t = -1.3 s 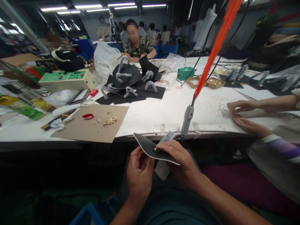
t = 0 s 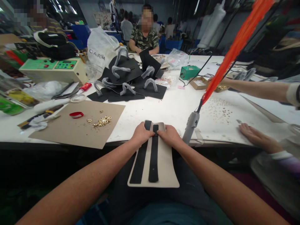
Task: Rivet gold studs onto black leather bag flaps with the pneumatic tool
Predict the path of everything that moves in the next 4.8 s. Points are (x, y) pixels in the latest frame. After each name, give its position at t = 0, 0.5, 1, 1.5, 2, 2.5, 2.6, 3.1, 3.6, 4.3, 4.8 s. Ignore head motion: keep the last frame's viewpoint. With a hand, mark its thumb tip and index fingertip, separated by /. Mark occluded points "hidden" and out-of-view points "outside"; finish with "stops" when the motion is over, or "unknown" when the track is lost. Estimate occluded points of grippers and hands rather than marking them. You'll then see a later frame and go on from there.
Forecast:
black leather bag flap with wrapped handle: (154, 156) (148, 155) (154, 147) (155, 147) (156, 155) (159, 153) (159, 154) (160, 158) (160, 158) (159, 156) (159, 154)
left hand: (154, 133)/(151, 127) (155, 132)/(156, 129) (156, 131)/(156, 128) (155, 132)/(155, 127) (155, 134)/(156, 129) stops
right hand: (159, 131)/(159, 133) (159, 129)/(159, 129) (203, 118)/(202, 116) (195, 111)/(195, 113) (196, 114)/(195, 116) (203, 127)/(203, 127) (185, 135)/(185, 134) (156, 131)/(156, 133) (157, 131)/(157, 133) (157, 129)/(158, 132) (188, 134)/(193, 132)

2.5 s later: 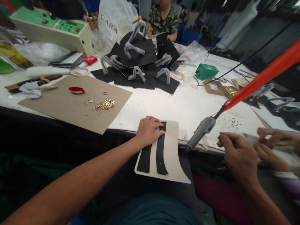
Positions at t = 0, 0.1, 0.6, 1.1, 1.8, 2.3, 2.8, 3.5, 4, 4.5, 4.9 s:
black leather bag flap with wrapped handle: (162, 152) (162, 152) (163, 157) (163, 158) (162, 155) (162, 153) (161, 157) (161, 162) (161, 162) (161, 161) (161, 153)
grey pneumatic tool on orange strap: (202, 132) (202, 132) (202, 132) (202, 132) (202, 132) (202, 132) (206, 111) (187, 107) (183, 109) (181, 109) (192, 107)
right hand: (217, 135)/(216, 135) (197, 140)/(196, 139) (164, 128)/(162, 131) (164, 128)/(163, 131) (165, 126)/(164, 129) (199, 138)/(202, 137) (186, 116)/(190, 115) (166, 109)/(170, 114) (161, 113)/(166, 118) (160, 113)/(164, 119) (179, 112)/(181, 111)

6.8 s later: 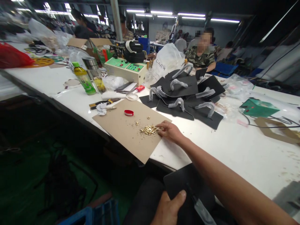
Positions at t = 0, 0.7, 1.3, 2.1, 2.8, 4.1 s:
black leather bag flap with wrapped handle: (192, 197) (202, 208) outside outside outside outside
gold ring stud: hidden (180, 133) outside outside outside hidden
left hand: (184, 191)/(185, 185) (192, 191)/(191, 187) outside outside outside (211, 173)/(208, 162)
right hand: (159, 132)/(155, 127) (181, 135)/(179, 137) outside outside outside (218, 174)/(218, 179)

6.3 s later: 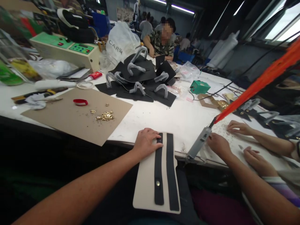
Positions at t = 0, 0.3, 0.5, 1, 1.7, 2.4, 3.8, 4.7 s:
grey pneumatic tool on orange strap: (199, 143) (199, 143) (199, 143) (199, 143) (199, 143) (192, 122) (177, 122) (191, 135)
right hand: (208, 137)/(207, 139) (199, 141)/(198, 140) (167, 141)/(166, 143) (161, 140)/(161, 141) (194, 148)/(200, 149) (175, 123)/(178, 125) (159, 126)/(163, 131) (190, 147)/(195, 133)

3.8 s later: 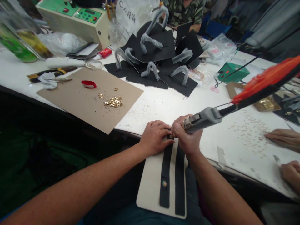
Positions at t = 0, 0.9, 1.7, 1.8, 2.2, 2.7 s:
black leather bag flap with wrapped handle: (164, 175) (165, 169) (187, 142) (178, 151) (172, 151) (170, 150)
grey pneumatic tool on orange strap: (199, 121) (219, 142) (229, 148) stops
left hand: (173, 141)/(173, 135) (174, 142)/(174, 134) (147, 132)/(171, 131) (163, 152)/(173, 140) (170, 149)/(172, 142) (166, 150)/(167, 147)
right hand: (174, 122)/(178, 128) (209, 152)/(221, 135) unknown

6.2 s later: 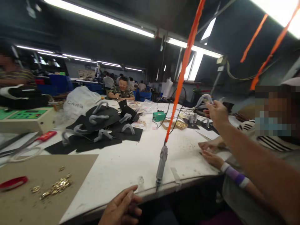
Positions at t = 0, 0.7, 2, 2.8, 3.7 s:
black leather bag flap with wrapped handle: (103, 140) (97, 143) outside outside (123, 224)
gold ring stud: hidden hidden hidden (61, 173) (123, 212)
left hand: (133, 187)/(136, 185) (113, 189)/(118, 184) outside outside outside/(122, 222)
right hand: (205, 102)/(206, 102) (100, 138)/(103, 132) (63, 175)/(58, 174) (60, 176)/(65, 176) (126, 215)/(124, 220)

